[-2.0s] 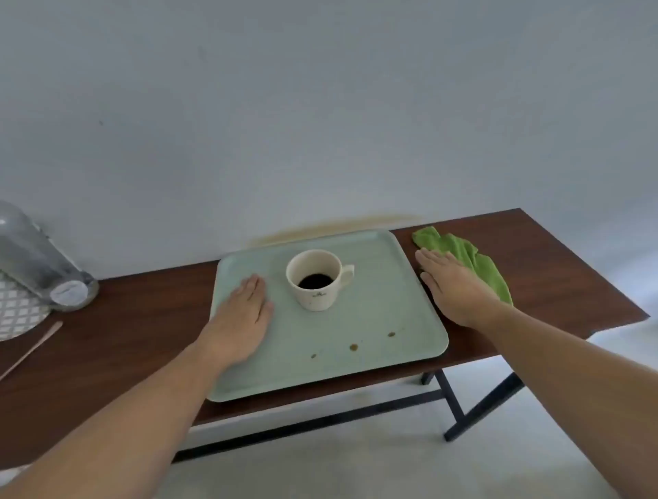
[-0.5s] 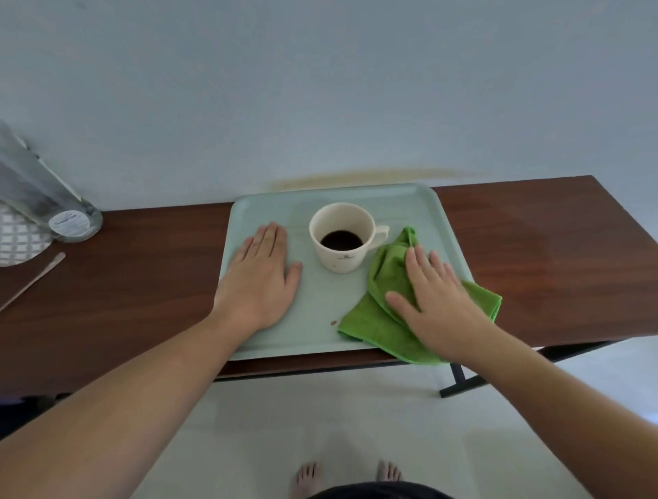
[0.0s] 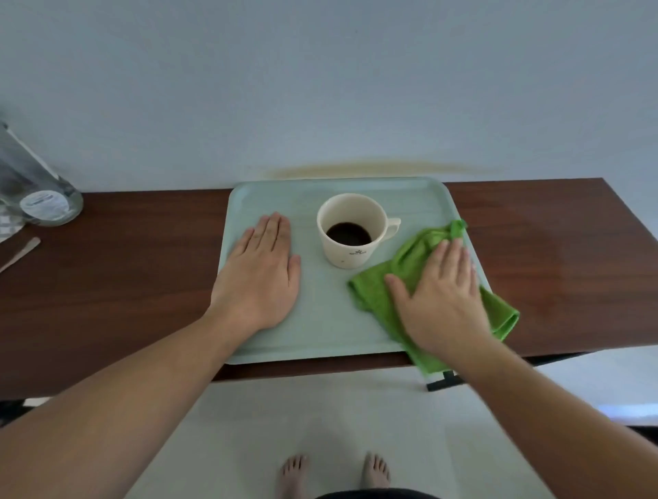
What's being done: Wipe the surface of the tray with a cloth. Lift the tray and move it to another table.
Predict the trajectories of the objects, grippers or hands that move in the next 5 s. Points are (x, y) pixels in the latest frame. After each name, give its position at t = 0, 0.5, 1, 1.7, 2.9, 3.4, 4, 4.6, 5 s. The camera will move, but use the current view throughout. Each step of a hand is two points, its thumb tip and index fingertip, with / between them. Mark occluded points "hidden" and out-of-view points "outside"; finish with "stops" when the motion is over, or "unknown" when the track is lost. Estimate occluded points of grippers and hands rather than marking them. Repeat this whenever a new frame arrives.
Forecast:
green cloth: (427, 293) (388, 284) (405, 302) (412, 298) (413, 280) (463, 242) (483, 235) stops
pale green tray: (347, 272) (347, 272) (347, 272) (347, 272) (347, 272) (347, 272) (347, 272) (319, 271) (343, 247)
cream coffee cup: (352, 230) (347, 225) (343, 212) (343, 212) (343, 212) (343, 212) (343, 212) (301, 198) (332, 158)
left hand: (294, 252)/(281, 216) (295, 252)/(281, 216) (292, 250)/(280, 214) (292, 251)/(280, 214) (295, 251)/(285, 214) (296, 251)/(285, 214) (230, 286)/(209, 265) (188, 281)/(172, 307) (200, 252)/(175, 271)
right hand: (391, 273)/(446, 240) (342, 276)/(393, 235) (357, 325)/(387, 264) (364, 321)/(389, 259) (373, 288)/(394, 244) (466, 249)/(475, 219) (469, 317)/(492, 308) (446, 253)/(459, 269) (500, 245)/(503, 265)

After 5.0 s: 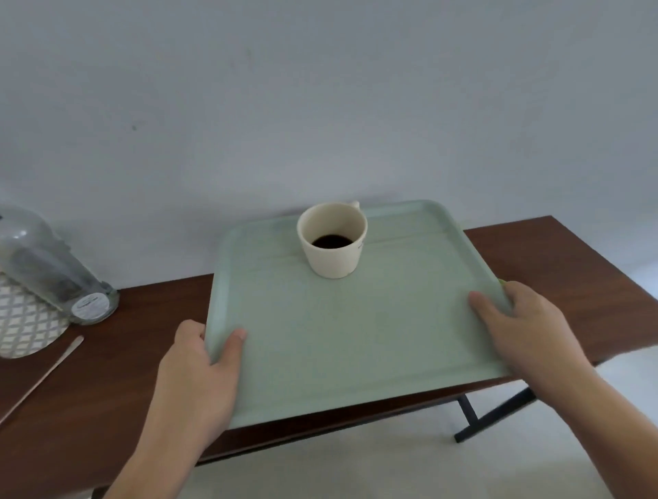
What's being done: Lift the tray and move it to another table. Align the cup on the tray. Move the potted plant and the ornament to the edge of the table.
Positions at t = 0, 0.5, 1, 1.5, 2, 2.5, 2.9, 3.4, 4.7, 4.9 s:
pale green tray: (350, 307) (522, 332) outside outside outside outside outside outside stops
cream coffee cup: (332, 239) (525, 260) outside outside outside outside outside outside outside outside
left hand: (238, 327)/(218, 345) (423, 313)/(397, 318) outside outside outside outside outside outside outside outside
right hand: (473, 289)/(480, 304) outside outside outside outside outside outside outside outside unknown

